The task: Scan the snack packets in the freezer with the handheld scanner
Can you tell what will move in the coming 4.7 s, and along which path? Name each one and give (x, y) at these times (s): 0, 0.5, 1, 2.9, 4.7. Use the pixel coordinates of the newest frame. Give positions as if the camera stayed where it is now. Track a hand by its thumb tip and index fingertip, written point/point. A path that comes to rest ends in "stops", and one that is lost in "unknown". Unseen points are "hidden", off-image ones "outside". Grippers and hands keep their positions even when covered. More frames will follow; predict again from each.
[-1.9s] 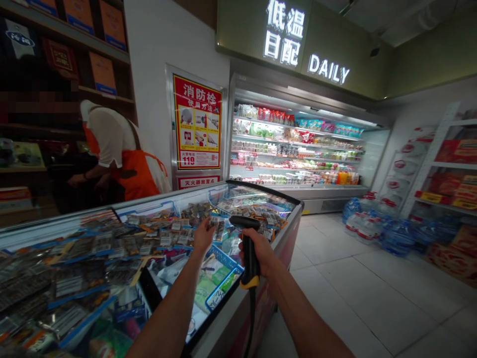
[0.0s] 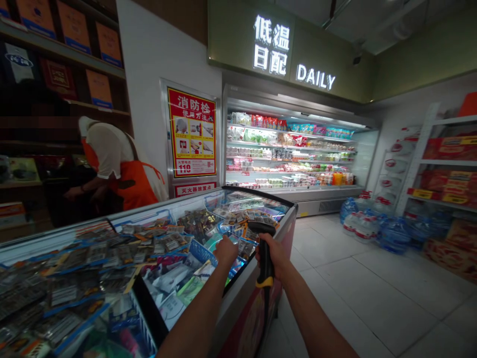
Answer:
black and yellow barcode scanner: (265, 254) (252, 249) (238, 256) (263, 251) (250, 251)
right hand: (260, 233)/(257, 241) (248, 227)/(245, 236) (234, 235)/(230, 242) (258, 231)/(255, 239) (246, 232)/(243, 238)

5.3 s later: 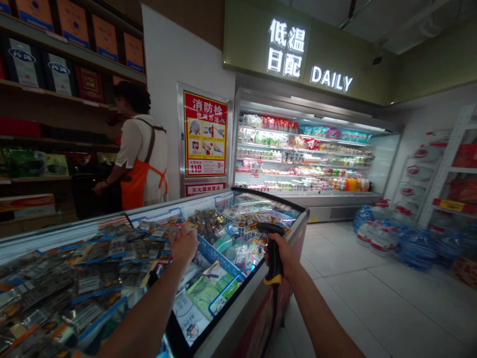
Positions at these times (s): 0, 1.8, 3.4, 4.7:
left hand: (196, 241)/(193, 235) (230, 240)/(229, 236) unknown
right hand: (269, 234)/(267, 241) (261, 233)/(257, 240) (269, 233)/(266, 239) (260, 232)/(256, 239)

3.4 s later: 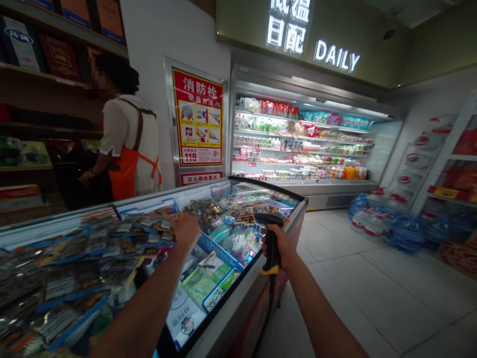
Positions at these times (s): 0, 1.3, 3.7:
black and yellow barcode scanner: (271, 244) (262, 248) (254, 246)
right hand: (268, 225)/(264, 231) (258, 224)/(254, 232) (250, 223)/(246, 231)

